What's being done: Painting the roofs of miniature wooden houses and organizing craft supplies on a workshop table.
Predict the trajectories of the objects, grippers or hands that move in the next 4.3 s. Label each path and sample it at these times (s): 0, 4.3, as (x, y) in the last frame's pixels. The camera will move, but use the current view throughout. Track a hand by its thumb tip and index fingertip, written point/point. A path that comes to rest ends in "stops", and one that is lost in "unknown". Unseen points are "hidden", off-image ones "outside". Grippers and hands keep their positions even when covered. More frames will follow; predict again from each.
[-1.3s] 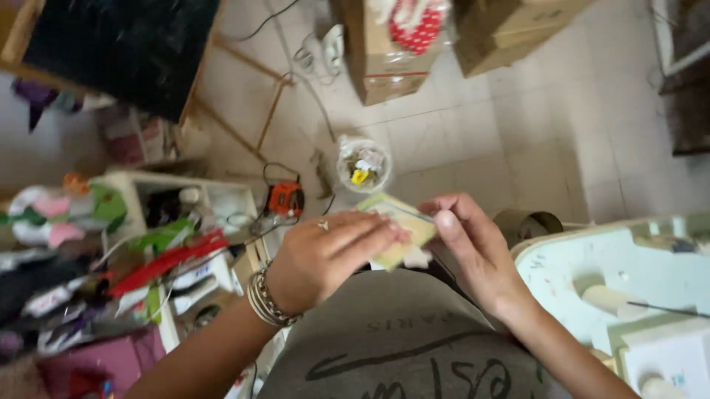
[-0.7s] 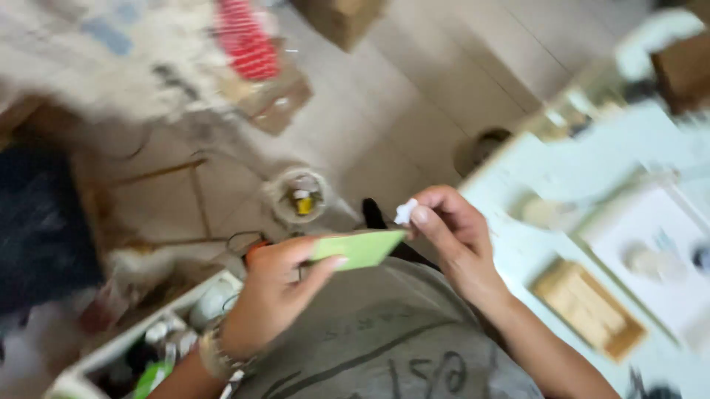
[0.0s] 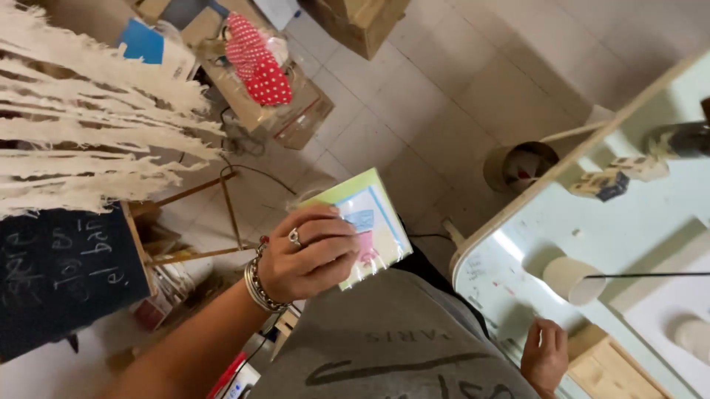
green card packet in clear plastic: (357, 227) outside
left hand: (364, 250)/(357, 256) outside
right hand: (541, 327)/(542, 323) outside

